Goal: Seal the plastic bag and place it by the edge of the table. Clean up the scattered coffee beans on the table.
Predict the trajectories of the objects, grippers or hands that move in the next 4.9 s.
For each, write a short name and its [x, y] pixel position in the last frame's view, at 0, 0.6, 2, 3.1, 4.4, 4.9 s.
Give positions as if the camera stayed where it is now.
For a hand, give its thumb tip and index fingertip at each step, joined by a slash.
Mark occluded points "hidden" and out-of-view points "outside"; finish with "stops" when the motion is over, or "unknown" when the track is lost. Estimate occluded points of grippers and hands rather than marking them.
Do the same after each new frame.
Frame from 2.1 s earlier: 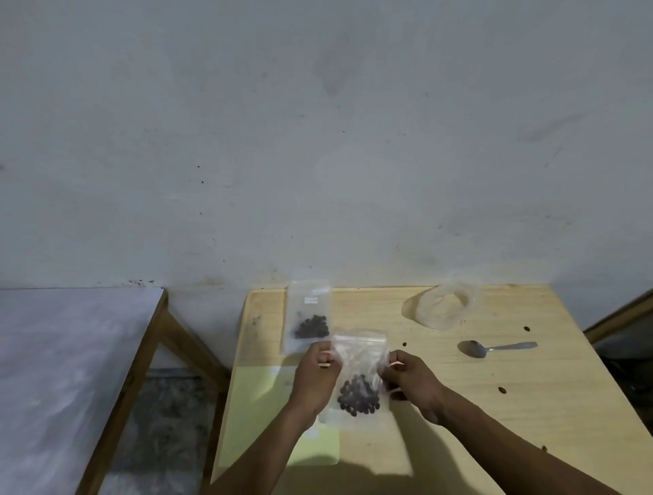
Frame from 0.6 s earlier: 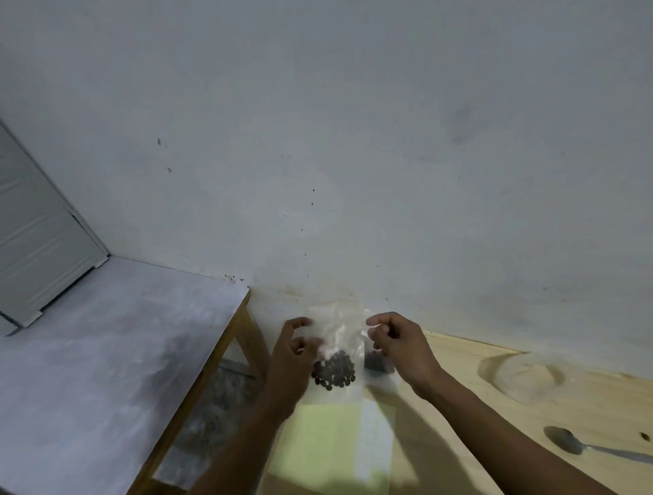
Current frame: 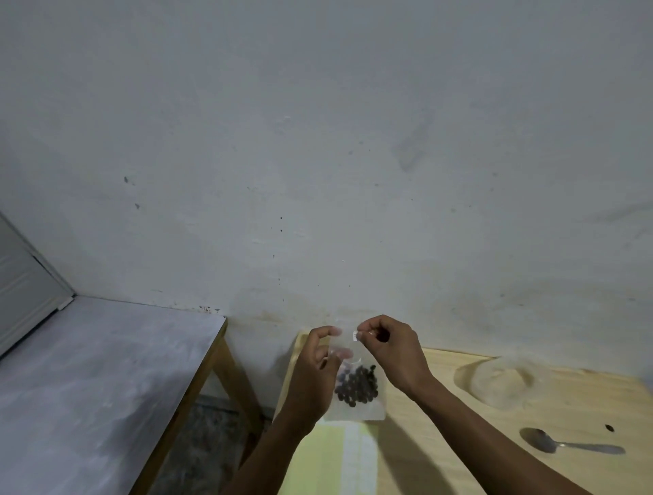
small white label sticker: [355, 336] [351, 337] [360, 358] [361, 346] stops
left hand: [334, 353]/[339, 335] [334, 351]/[338, 344] [345, 403]/[335, 378] [360, 387]/[341, 352] outside/[416, 431] outside/[417, 431]
right hand: [358, 333]/[360, 335] [351, 338]/[366, 341] [381, 399]/[389, 371] [372, 398]/[384, 362] [462, 453]/[444, 429] [450, 444]/[447, 444]

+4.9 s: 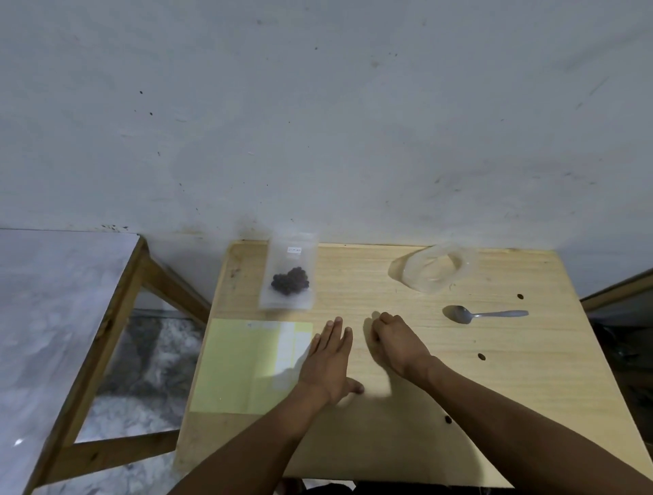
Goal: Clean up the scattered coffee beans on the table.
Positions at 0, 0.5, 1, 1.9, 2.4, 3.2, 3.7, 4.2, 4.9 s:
left hand: [364, 383]/[348, 322] [364, 383]/[347, 323] [365, 384]/[346, 324] [366, 384]/[347, 324] [365, 383]/[347, 325] [390, 375]/[382, 340] stops
right hand: [376, 330]/[375, 330] [414, 326]/[413, 315] [453, 372]/[452, 372] [450, 416]/[450, 417] [477, 438]/[468, 438] [491, 413]/[485, 407] [500, 395]/[489, 394] [504, 360]/[506, 364] [497, 341]/[497, 352]

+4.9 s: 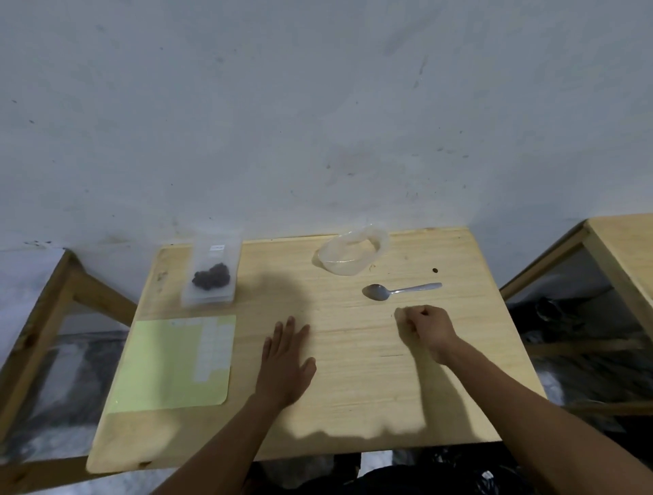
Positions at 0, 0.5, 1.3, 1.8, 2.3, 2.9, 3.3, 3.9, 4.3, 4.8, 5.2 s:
empty translucent plastic bag: [353, 251] [353, 251] [353, 251] [353, 251] [353, 251] [353, 251] [353, 251] [353, 251] [353, 251] [343, 258] [364, 260]
left hand: [312, 357]/[305, 321] [312, 355]/[303, 320] [312, 359]/[305, 325] [376, 378]/[372, 342] [451, 409]/[446, 363] [453, 410]/[453, 357] [453, 410]/[454, 357] [392, 381]/[389, 335] [341, 352]/[322, 307] [335, 356]/[319, 307] [335, 354]/[318, 308]
right hand: [408, 312]/[407, 322] [441, 260]/[439, 263] [441, 266]/[438, 269] [506, 377]/[500, 363] outside outside outside [492, 325]/[500, 314] [395, 258]/[404, 242] [376, 244]/[376, 240] [407, 258]/[400, 254]

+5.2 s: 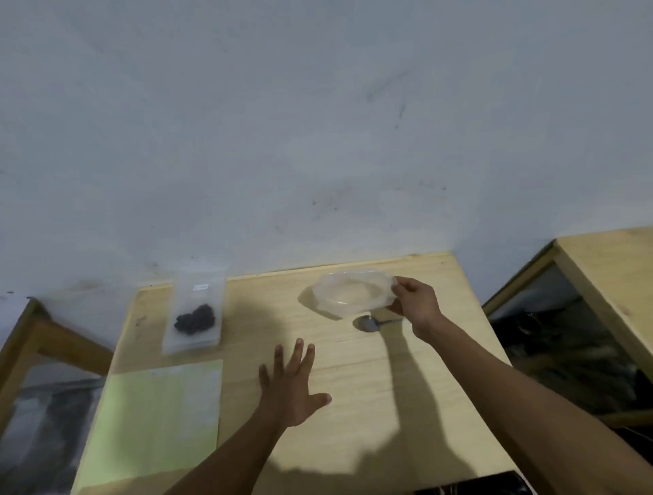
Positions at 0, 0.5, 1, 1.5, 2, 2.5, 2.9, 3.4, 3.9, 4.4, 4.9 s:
empty translucent plastic bag: [353, 291] [478, 339] outside outside outside stops
left hand: [331, 394]/[310, 344] [374, 404]/[372, 356] [429, 447]/[420, 384] [426, 446]/[420, 384] [392, 427]/[385, 370] [324, 399]/[301, 350] [317, 399]/[292, 354] [319, 399]/[293, 354] [330, 402]/[320, 364] [419, 414]/[413, 369] [416, 415]/[412, 367]
right hand: [396, 288]/[389, 284] [532, 380]/[528, 366] outside outside [549, 415]/[573, 400] [372, 321]/[377, 295] [326, 310]/[326, 311] [325, 302]/[322, 309] [419, 339]/[413, 335] [596, 494]/outside outside

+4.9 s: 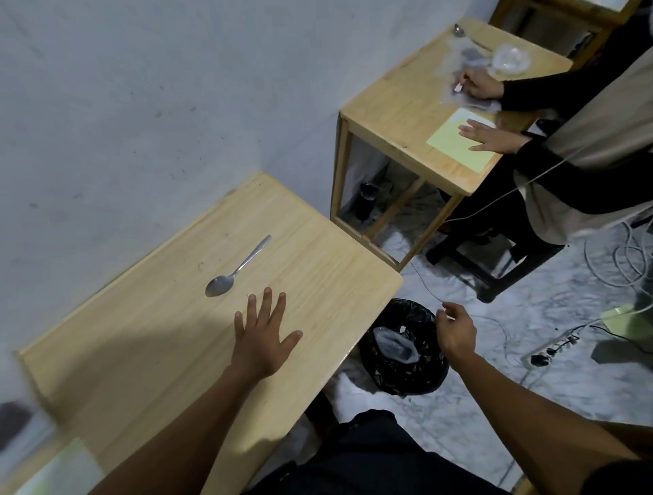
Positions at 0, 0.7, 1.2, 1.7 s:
metal spoon: [239, 268] [239, 268] [228, 274] [212, 259]
left hand: [298, 330]/[280, 294] [271, 350]/[253, 317] [183, 370]/[149, 351] [189, 366]/[151, 349]
right hand: [441, 310]/[444, 305] [315, 242]/[310, 230] [246, 267]/[235, 264] [236, 255]/[234, 257]

